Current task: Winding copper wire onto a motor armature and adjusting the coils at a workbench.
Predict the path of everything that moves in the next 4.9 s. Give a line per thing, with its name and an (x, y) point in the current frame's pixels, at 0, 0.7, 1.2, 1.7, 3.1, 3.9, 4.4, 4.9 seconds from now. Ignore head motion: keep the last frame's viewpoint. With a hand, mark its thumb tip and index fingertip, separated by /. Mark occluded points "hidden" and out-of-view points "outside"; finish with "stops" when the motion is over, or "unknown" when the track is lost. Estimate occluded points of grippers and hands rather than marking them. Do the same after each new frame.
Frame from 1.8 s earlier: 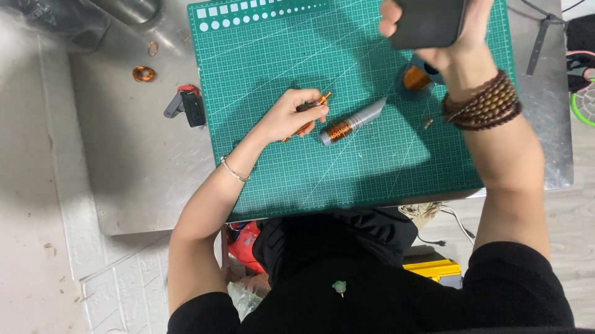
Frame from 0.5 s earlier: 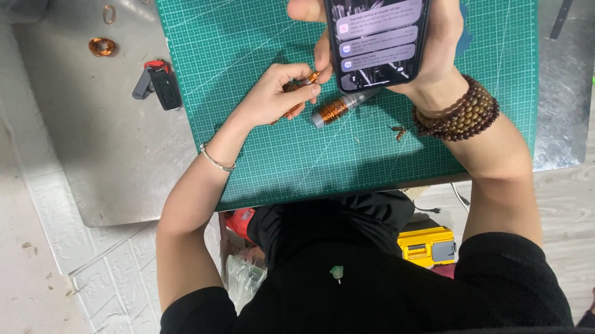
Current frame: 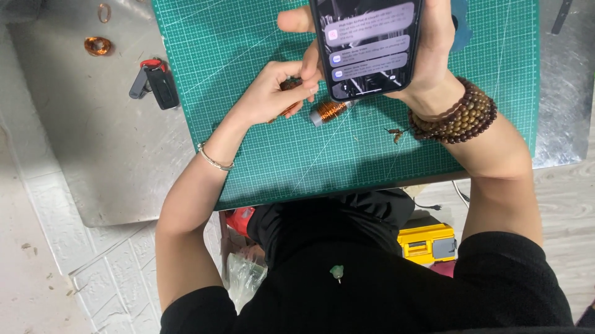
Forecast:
black smartphone: (367, 42) (365, 42) (361, 44) (355, 42) (329, 46) stops
left hand: (318, 88)/(312, 96) (319, 86)/(315, 94) (318, 87)/(303, 97) (318, 88)/(313, 98) (314, 88)/(329, 81) stops
right hand: outside/(323, 34) outside outside outside/(286, 5) (360, 28)/(337, 9) (367, 22)/(340, 12) (368, 22)/(342, 6) (345, 45)/(334, 8)

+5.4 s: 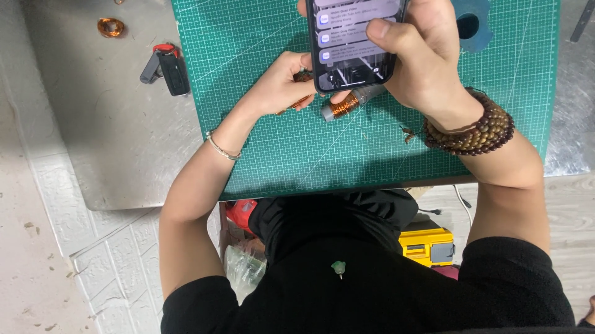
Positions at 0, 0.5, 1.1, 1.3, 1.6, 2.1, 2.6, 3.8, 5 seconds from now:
right hand: (378, 23)/outside (384, 19)/outside (386, 17)/outside (389, 15)/outside (390, 14)/outside (388, 13)/outside (392, 17)/outside (369, 45)/outside (359, 47)/outside

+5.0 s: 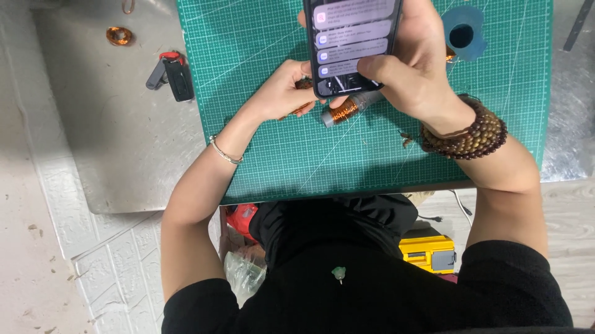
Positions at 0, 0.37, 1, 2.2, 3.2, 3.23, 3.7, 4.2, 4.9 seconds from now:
black smartphone: (351, 41) (334, 29) (324, 34) (325, 42) (328, 45) stops
left hand: (331, 90)/(337, 91) (333, 93)/(322, 103) (334, 77)/(343, 78) (337, 82)/(344, 85) (335, 79)/(352, 64) (335, 79)/(351, 63) (334, 80)/(350, 56) (335, 80)/(351, 56) (335, 79)/(352, 62)
right hand: (357, 55)/outside (332, 82)/outside (335, 65)/outside (331, 96)/outside (341, 73)/outside (341, 72)/outside (342, 73)/(329, 1) (349, 62)/(331, 6) (341, 70)/(331, 4)

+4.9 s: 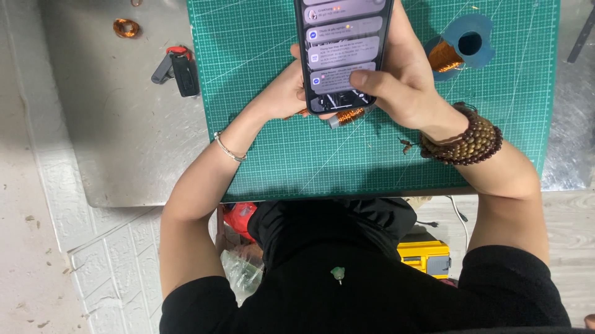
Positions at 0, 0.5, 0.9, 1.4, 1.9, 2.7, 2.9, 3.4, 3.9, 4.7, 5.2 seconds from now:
left hand: (343, 82)/(360, 66) (343, 85)/(360, 71) (342, 87)/(350, 92) (341, 85)/(351, 90) (340, 83)/(347, 99) (333, 95)/(346, 91) (338, 96)/(345, 95) (336, 96)/(345, 97) (338, 93)/(333, 106) (331, 90)/(348, 93) (337, 84)/(338, 103)
right hand: (352, 74)/(346, 9) (348, 84)/(349, 2) (366, 64)/outside (352, 76)/(350, 7) (351, 79)/(347, 4) (361, 53)/(352, 3) (367, 47)/outside (380, 35)/(363, 4) (357, 66)/(358, 8) (358, 65)/(352, 3) (363, 64)/(358, 19)

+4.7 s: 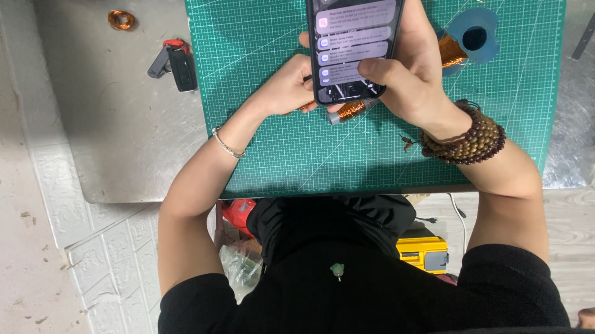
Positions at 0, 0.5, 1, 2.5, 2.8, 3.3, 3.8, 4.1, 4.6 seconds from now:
black smartphone: (353, 44) (352, 46) (350, 48) (341, 23) (342, 20) (355, 35) (358, 43) (361, 45) (366, 43)
left hand: (332, 85)/(350, 88) (339, 79)/(340, 98) (335, 78)/(352, 82) (345, 78)/(342, 90) (346, 74)/(354, 73) (338, 84)/(343, 102) (339, 81)/(345, 98) (340, 82)/(349, 95) (334, 88)/(350, 92)
right hand: (362, 59)/outside (367, 58)/(363, 11) (360, 62)/(362, 13) (343, 76)/outside (345, 68)/outside (353, 82)/outside (361, 77)/outside (366, 79)/outside (389, 51)/outside

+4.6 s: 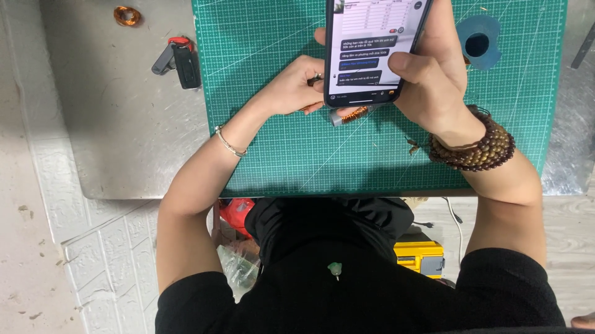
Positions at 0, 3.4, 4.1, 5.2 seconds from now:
copper-wound motor armature: (314, 81) (316, 72) (332, 102) (356, 138)
left hand: (339, 90)/(355, 94) (337, 77)/(329, 89) (383, 94)/(359, 94) (324, 110)/(317, 128)

